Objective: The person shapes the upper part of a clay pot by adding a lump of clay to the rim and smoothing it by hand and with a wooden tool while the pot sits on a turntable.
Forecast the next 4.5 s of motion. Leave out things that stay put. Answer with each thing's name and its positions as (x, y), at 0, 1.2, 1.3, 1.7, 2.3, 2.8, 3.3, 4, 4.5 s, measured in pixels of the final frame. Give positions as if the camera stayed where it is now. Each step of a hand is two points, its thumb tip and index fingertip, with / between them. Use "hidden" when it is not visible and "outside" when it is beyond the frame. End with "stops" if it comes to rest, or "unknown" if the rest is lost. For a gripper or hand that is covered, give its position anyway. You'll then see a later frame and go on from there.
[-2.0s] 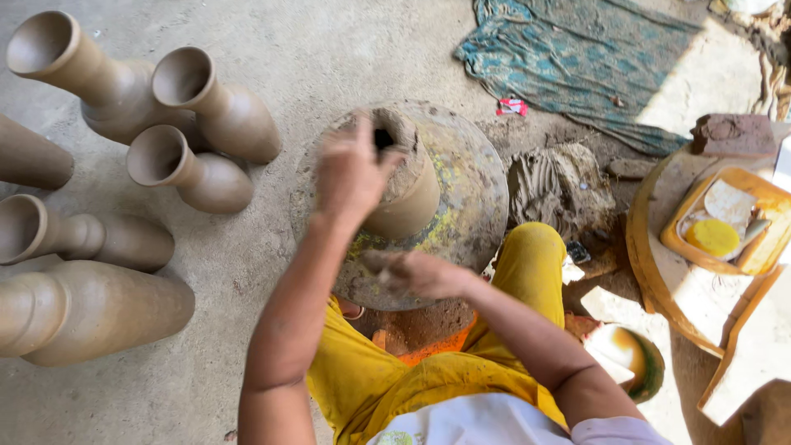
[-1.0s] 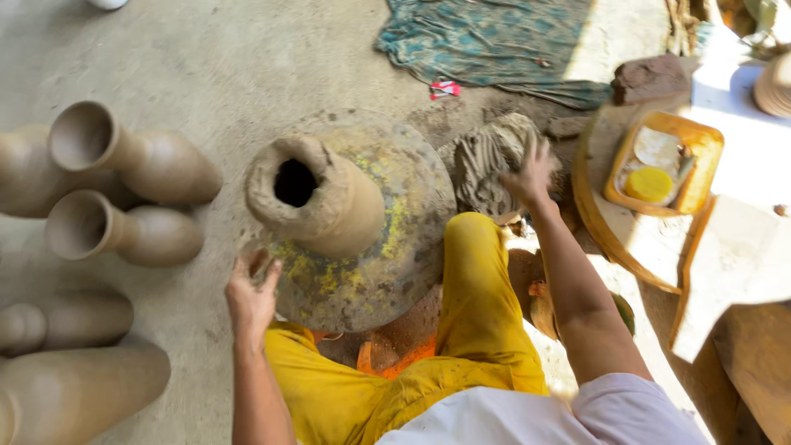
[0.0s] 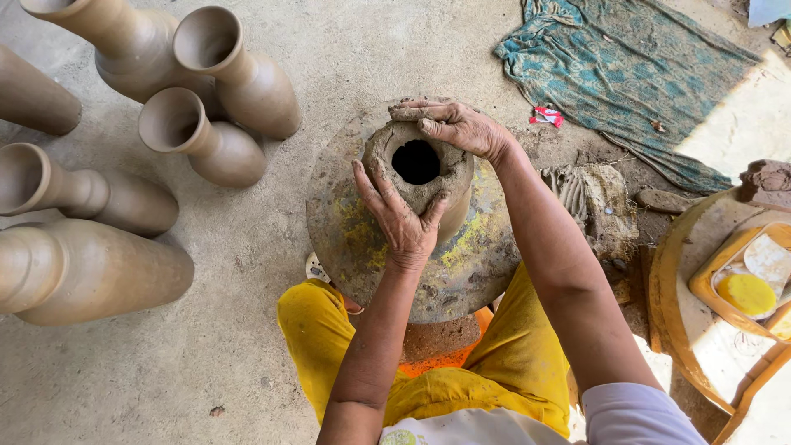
rough cylindrical clay pot: (419, 179) (425, 183) (425, 183) (425, 196) stops
left hand: (449, 198)/(374, 162) (383, 180)/(349, 143) (396, 156)/(359, 116) (409, 145)/(427, 90) (412, 130)/(439, 74) (412, 132)/(442, 80) (409, 128)/(443, 81) (426, 111)/(455, 64) (424, 125)/(459, 76)
right hand: (419, 130)/(398, 114) (521, 188)/(521, 140) (508, 187)/(524, 151) (486, 259)/(503, 238) (468, 287)/(473, 280) (441, 310)/(439, 293) (465, 285)/(468, 266) (456, 277)/(459, 246) (453, 294)/(455, 274)

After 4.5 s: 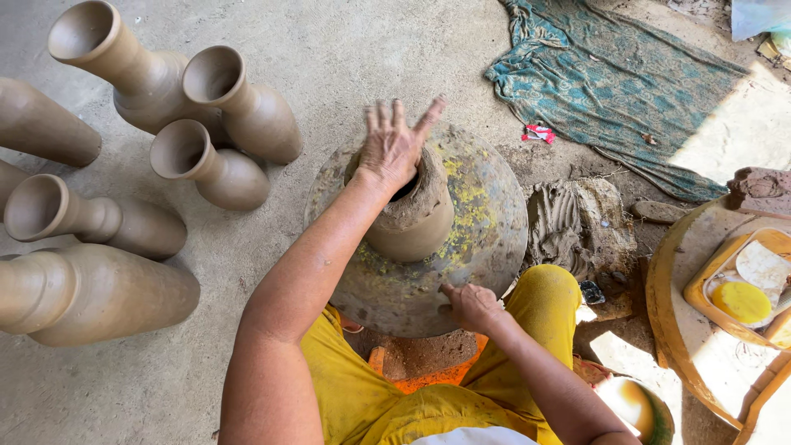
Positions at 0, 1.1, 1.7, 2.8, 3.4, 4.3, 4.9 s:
left hand: (406, 140)/(431, 93) (408, 134)/(440, 94) (414, 132)/(450, 99) (408, 153)/(437, 105) (401, 152)/(425, 97) (406, 149)/(435, 105) (401, 153)/(423, 96)
right hand: (444, 304)/(446, 284) (453, 287)/(454, 258) (460, 278)/(458, 249) (464, 269)/(477, 250) (442, 308)/(445, 292) (438, 309)/(446, 283) (450, 285)/(457, 254)

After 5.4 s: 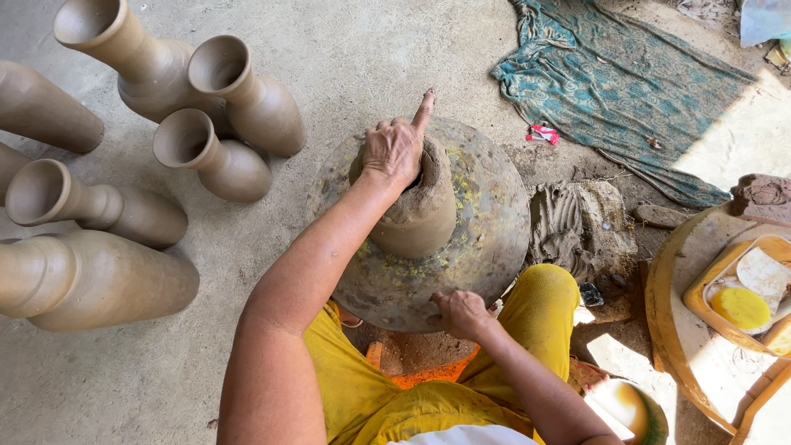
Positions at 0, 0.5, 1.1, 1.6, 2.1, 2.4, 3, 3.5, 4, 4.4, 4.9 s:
rough cylindrical clay pot: (409, 198) (409, 197) (408, 200) (410, 196) (411, 193) (407, 194) (411, 198) (409, 196) (404, 191) (403, 183) (401, 196)
left hand: (404, 152)/(424, 94) (400, 146)/(414, 78) (405, 114)/(434, 71) (399, 134)/(423, 91) (396, 142)/(411, 89) (403, 100)/(422, 59) (396, 115)/(420, 70) (390, 136)/(405, 83) (404, 148)/(402, 95) (316, 139)/(290, 125) (327, 240)/(300, 247)
right hand: (427, 320)/(438, 298) (453, 281)/(462, 258) (459, 281)/(470, 264) (425, 314)/(436, 296) (426, 312)/(426, 291) (456, 283)/(461, 258) (427, 312)/(435, 288) (455, 289)/(460, 265) (442, 304)/(451, 274) (471, 246)/(467, 230) (444, 168)/(444, 154)

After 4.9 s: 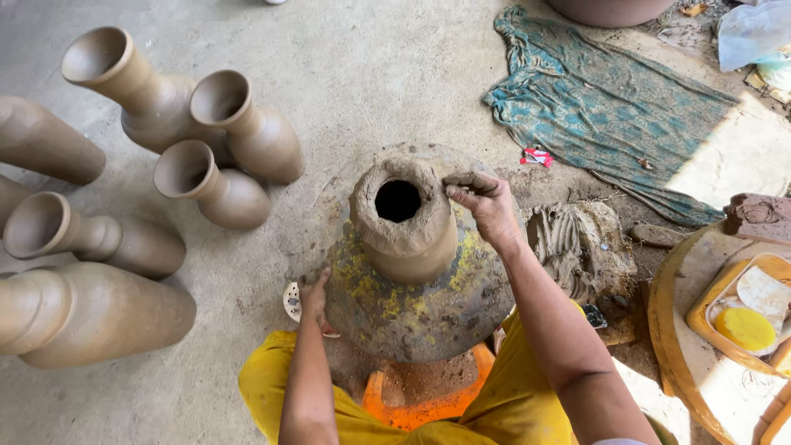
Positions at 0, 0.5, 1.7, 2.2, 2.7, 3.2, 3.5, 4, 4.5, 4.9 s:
left hand: (331, 265)/(302, 272) (422, 343)/(417, 343) (459, 382)/(450, 368) (459, 383)/(450, 368) (459, 384)/(450, 367) (455, 381)/(447, 363) (449, 385)/(443, 367) (452, 390)/(443, 377) (452, 392)/(444, 370) (440, 396)/(430, 369)
right hand: (449, 193)/(448, 180) (451, 198)/(453, 188) (452, 203)/(454, 190) (452, 206)/(453, 193) (451, 212)/(453, 200) (557, 242)/(583, 230) outside (624, 353)/(636, 349) (599, 403)/(597, 402) (591, 403)/(598, 400)

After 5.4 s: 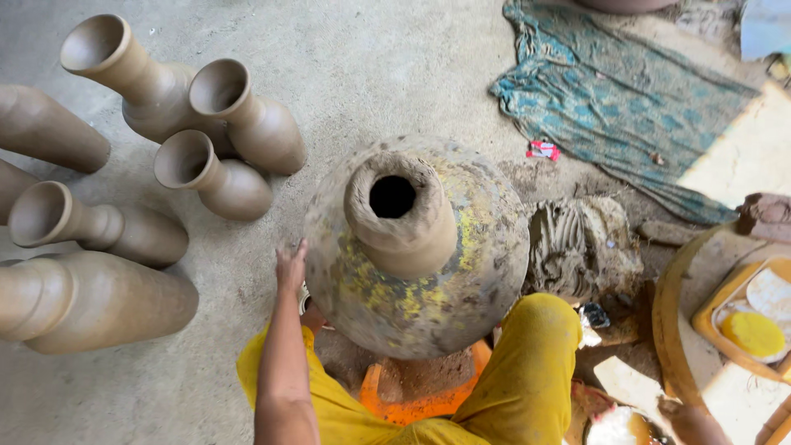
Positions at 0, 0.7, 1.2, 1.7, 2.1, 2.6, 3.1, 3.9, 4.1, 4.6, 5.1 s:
rough cylindrical clay pot: (400, 214) (406, 206) (414, 208) (417, 207) (412, 205) (413, 207) (415, 203) (414, 203) (412, 201) stops
round gray turntable with yellow specks: (415, 247) (421, 238) (420, 236) (416, 239) (419, 238) (421, 237) (423, 233) (424, 232) (423, 231) (418, 233) (417, 234)
left hand: (308, 239)/(290, 248) (457, 370)/(453, 361) (461, 377)/(455, 365) (431, 350)/(429, 348) (325, 271)/(303, 280) (304, 247)/(276, 260) (468, 372)/(462, 355) (469, 375)/(465, 362) (471, 376)/(465, 360) (353, 262)/(350, 265) (354, 297)/(335, 302)
right hand: (679, 374)/(697, 355) (372, 187)/(359, 141) (418, 164)/(415, 129) (419, 164)/(418, 126) (418, 163)/(417, 126) (420, 159)/(417, 124) (419, 154)/(420, 131) (416, 155)/(420, 123) (419, 158)/(421, 117) (414, 163)/(417, 116) (414, 157)/(414, 114)

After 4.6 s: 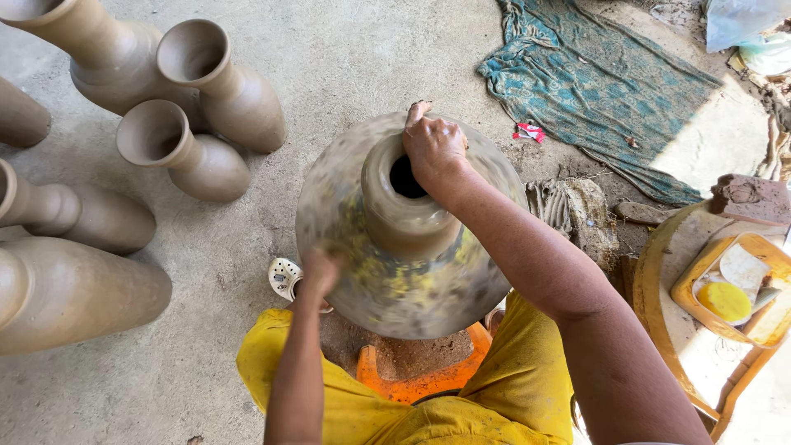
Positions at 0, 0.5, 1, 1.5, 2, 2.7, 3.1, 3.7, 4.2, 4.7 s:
round gray turntable with yellow specks: (412, 225) (409, 226) (406, 223) (410, 224) (413, 222) (412, 221) (413, 221) (402, 208) stops
left hand: (346, 255)/(341, 258) (346, 291)/(324, 297) (384, 312)/(365, 318) (358, 295)/(356, 305) (458, 360)/(449, 345) (456, 358)/(449, 345) (457, 357)/(448, 344) (431, 363)/(428, 345) (427, 366)/(419, 347) (428, 369)/(421, 350)
right hand: (424, 152)/(430, 102) (423, 145)/(426, 100) (420, 148)/(423, 105) (422, 147)/(426, 104) (426, 148)/(428, 107) (429, 149)/(427, 107) (431, 150)/(429, 108) (604, 205)/(610, 208) (583, 407)/(585, 398) (576, 366)/(574, 365)

